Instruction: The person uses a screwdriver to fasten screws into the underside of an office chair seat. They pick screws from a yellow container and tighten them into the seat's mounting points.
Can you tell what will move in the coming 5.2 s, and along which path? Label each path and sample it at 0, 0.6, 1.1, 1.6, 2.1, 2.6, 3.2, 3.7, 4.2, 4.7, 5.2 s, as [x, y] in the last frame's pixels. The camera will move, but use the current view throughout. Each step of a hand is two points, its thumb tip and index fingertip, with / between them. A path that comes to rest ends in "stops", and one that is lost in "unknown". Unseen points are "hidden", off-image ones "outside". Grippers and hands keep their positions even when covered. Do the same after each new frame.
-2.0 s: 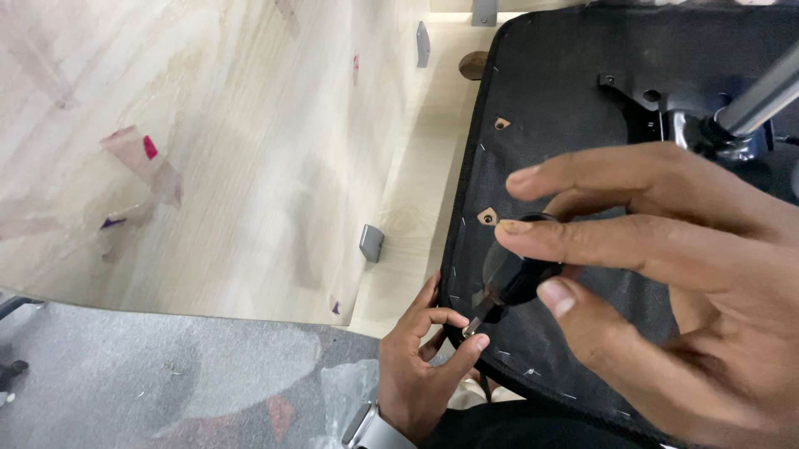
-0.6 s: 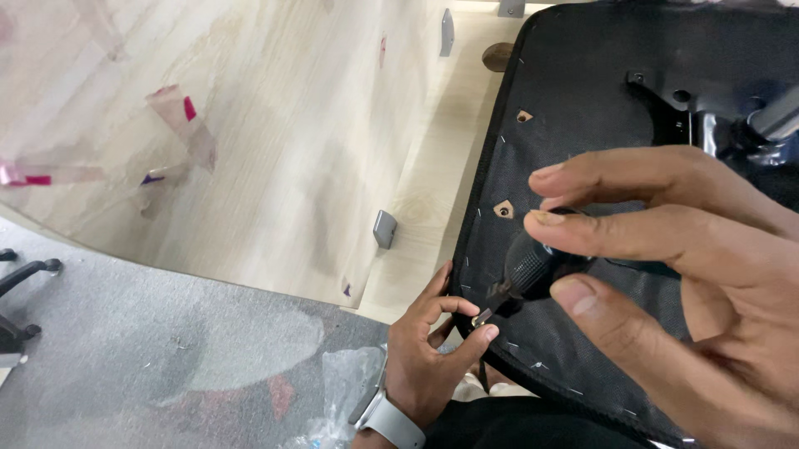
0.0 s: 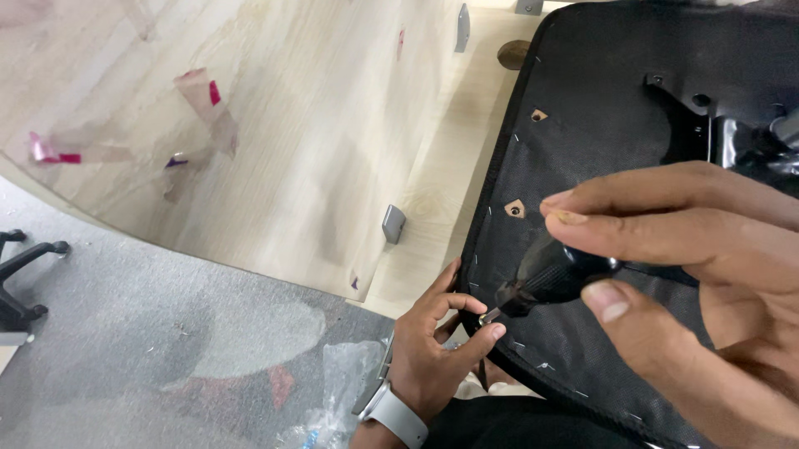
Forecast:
black-handled screwdriver: [549, 271] [544, 273] [544, 272] [547, 264] [551, 266] [552, 263] [555, 263] [546, 271] [565, 267] [570, 270] [576, 265]
silver screw: [483, 321] [482, 319] [482, 317] [486, 318] [487, 319] [486, 319] [488, 317] [498, 314] [515, 307] stops
left hand: [497, 330]/[481, 315] [499, 327]/[482, 313] [498, 325]/[484, 313] [499, 327]/[484, 313] [501, 329]/[484, 315] [499, 327]/[484, 313] [498, 326]/[484, 312] [502, 332]/[487, 288] [513, 354]/[496, 276] stops
right hand: [598, 278]/[578, 236] [573, 284]/[564, 231] [561, 290]/[560, 232] [565, 278]/[563, 216] [603, 271]/[577, 217] [582, 277]/[580, 208] [570, 284]/[592, 221] [591, 286]/[562, 216] [572, 302]/[581, 223] [589, 295]/[593, 237] [585, 285]/[603, 233]

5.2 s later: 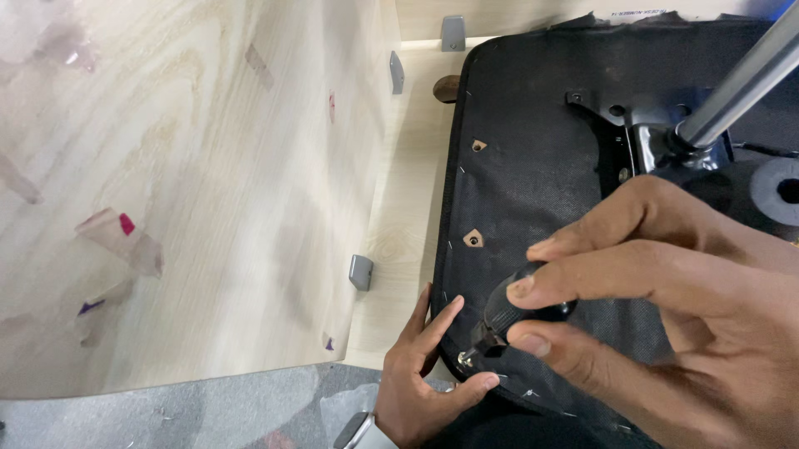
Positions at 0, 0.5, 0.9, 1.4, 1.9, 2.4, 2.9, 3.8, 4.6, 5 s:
black-handled screwdriver: [512, 308] [514, 307] [517, 311] [512, 315] [518, 309] [521, 303] [514, 313] [506, 329] [503, 323] [487, 338]
left hand: [496, 381]/[459, 298] [497, 384]/[460, 298] [497, 381]/[459, 300] [495, 385]/[458, 303] [497, 383]/[460, 298] [496, 383]/[459, 299] [478, 364]/[462, 307] [477, 365]/[461, 357] [473, 368]/[457, 359] [472, 370]/[460, 353]
right hand: [524, 325]/[529, 274] [531, 320]/[536, 282] [554, 324]/[539, 286] [551, 325]/[516, 273] [522, 328]/[525, 276] [509, 313]/[516, 270] [512, 340]/[495, 263] [520, 359]/[486, 285] [540, 363]/[489, 259] [481, 378]/[464, 300]

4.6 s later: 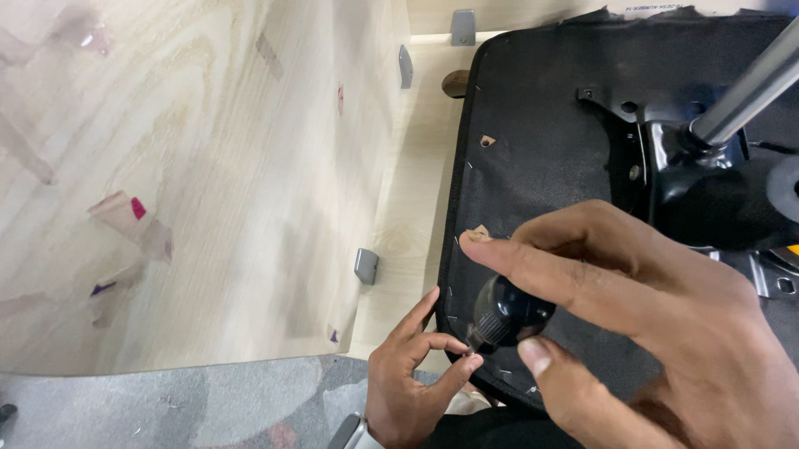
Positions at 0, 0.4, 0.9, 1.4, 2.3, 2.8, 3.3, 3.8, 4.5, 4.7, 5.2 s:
black-handled screwdriver: [506, 314] [490, 327] [507, 328] [494, 332] [478, 327] [484, 332] [488, 326] [478, 343] [476, 334] [477, 323] [476, 330]
left hand: [474, 362]/[459, 353] [473, 364]/[461, 347] [468, 354]/[457, 338] [464, 355]/[455, 338] [468, 352]/[463, 346] [469, 358]/[456, 334] [473, 353]/[452, 341] [469, 356]/[460, 342] [471, 358]/[462, 342] stops
right hand: [543, 355]/[494, 250] [483, 367]/[467, 289] [478, 362]/[486, 295] [476, 385]/[504, 305] [495, 366]/[462, 291] [479, 371]/[479, 303] [499, 362]/[486, 292] [487, 374]/[482, 320] [496, 363]/[471, 314] [478, 363]/[472, 308] [487, 364]/[494, 332]

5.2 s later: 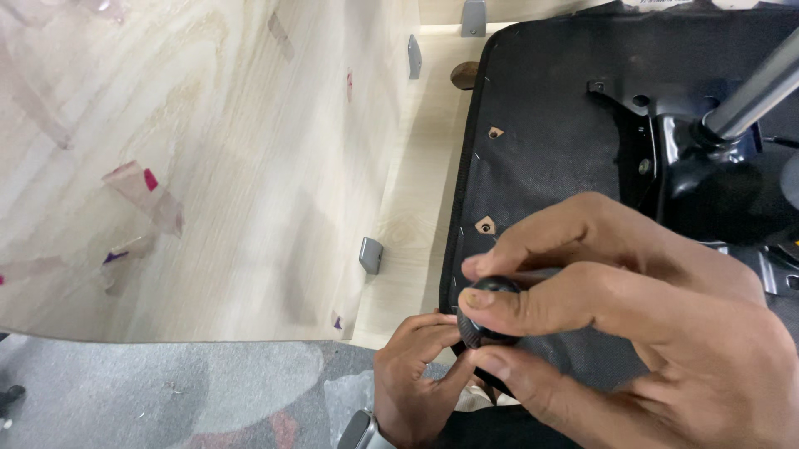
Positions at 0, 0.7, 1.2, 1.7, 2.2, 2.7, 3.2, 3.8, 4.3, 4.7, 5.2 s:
black-handled screwdriver: [488, 317] [509, 322] [509, 323] [496, 322] [487, 319] [502, 311] [502, 306] [507, 314] [494, 332] [487, 337] [504, 328]
right hand: [498, 352]/[506, 320] [519, 350]/[538, 310] [512, 359]/[518, 294] [483, 351]/[502, 310] [500, 345]/[522, 310] [490, 350]/[483, 284] [505, 336]/[496, 307] [483, 349]/[502, 296] [510, 361]/[472, 303] [513, 388]/[485, 347] [464, 371]/[468, 286]

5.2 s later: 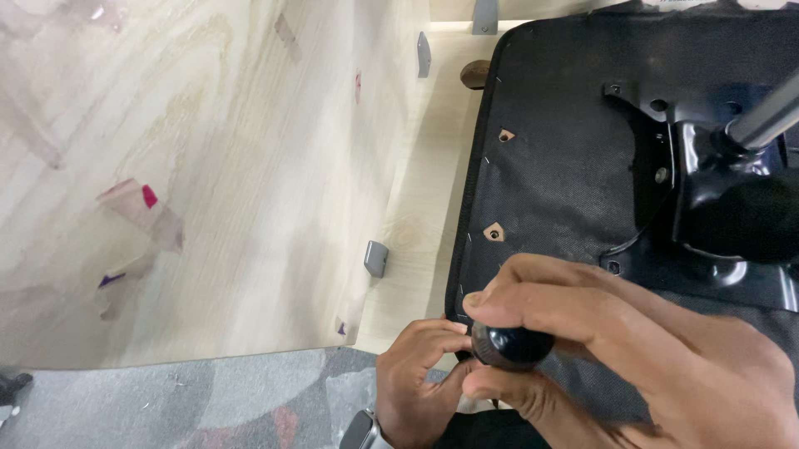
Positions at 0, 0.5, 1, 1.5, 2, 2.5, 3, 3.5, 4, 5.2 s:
black-handled screwdriver: [508, 344] [498, 349] [503, 382] [511, 354] [515, 352] [585, 339] outside outside outside outside
silver screw: hidden hidden hidden hidden hidden [483, 345] [508, 358] [534, 373] stops
left hand: [479, 363]/[468, 342] [483, 359]/[471, 347] [477, 357]/[468, 350] [480, 359]/[476, 345] [483, 362]/[475, 348] [492, 353]/[478, 343] [581, 363]/[570, 356] outside outside outside
right hand: [466, 388]/[473, 300] [515, 354]/[463, 292] [514, 383]/[485, 328] [509, 378]/[517, 309] [510, 367]/[517, 295] [569, 344]/[591, 254] outside outside outside outside

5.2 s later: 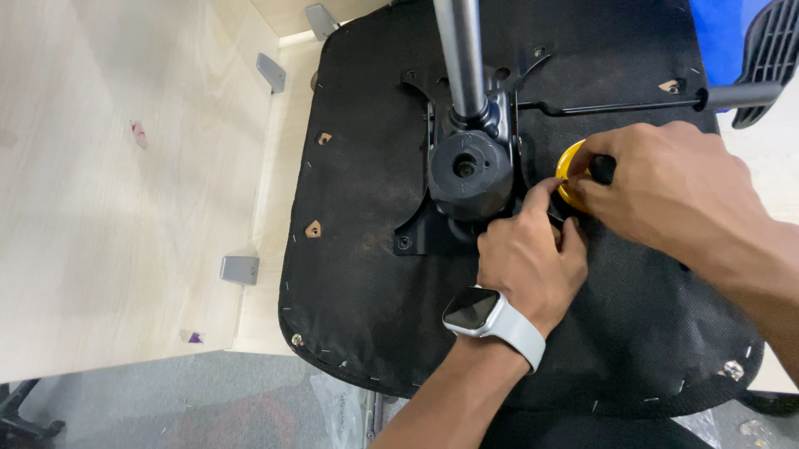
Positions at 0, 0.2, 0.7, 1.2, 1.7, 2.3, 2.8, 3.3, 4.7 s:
black-handled screwdriver: [637, 210] [633, 211] [678, 230] [637, 303] [487, 314] [366, 263] [235, 215] [201, 202] [179, 209]
silver screw: hidden hidden [562, 160] [506, 205] [381, 240] [290, 256] [304, 258] [304, 258] [257, 261]
left hand: [573, 221]/[553, 180] [572, 224]/[552, 183] [576, 222]/[550, 191] [519, 230]/[513, 222] [398, 246]/[398, 228] [297, 256]/[299, 244] [309, 261]/[304, 251] [316, 259]/[306, 250] [316, 256]/[311, 246]
right hand: [575, 189]/[593, 171] [572, 194]/[577, 169] [575, 169]/[584, 153] [521, 218]/[522, 197] [384, 255]/[398, 235] [346, 203]/[347, 194] [229, 193]/[235, 142] [206, 197]/[207, 149] [175, 217]/[159, 169]

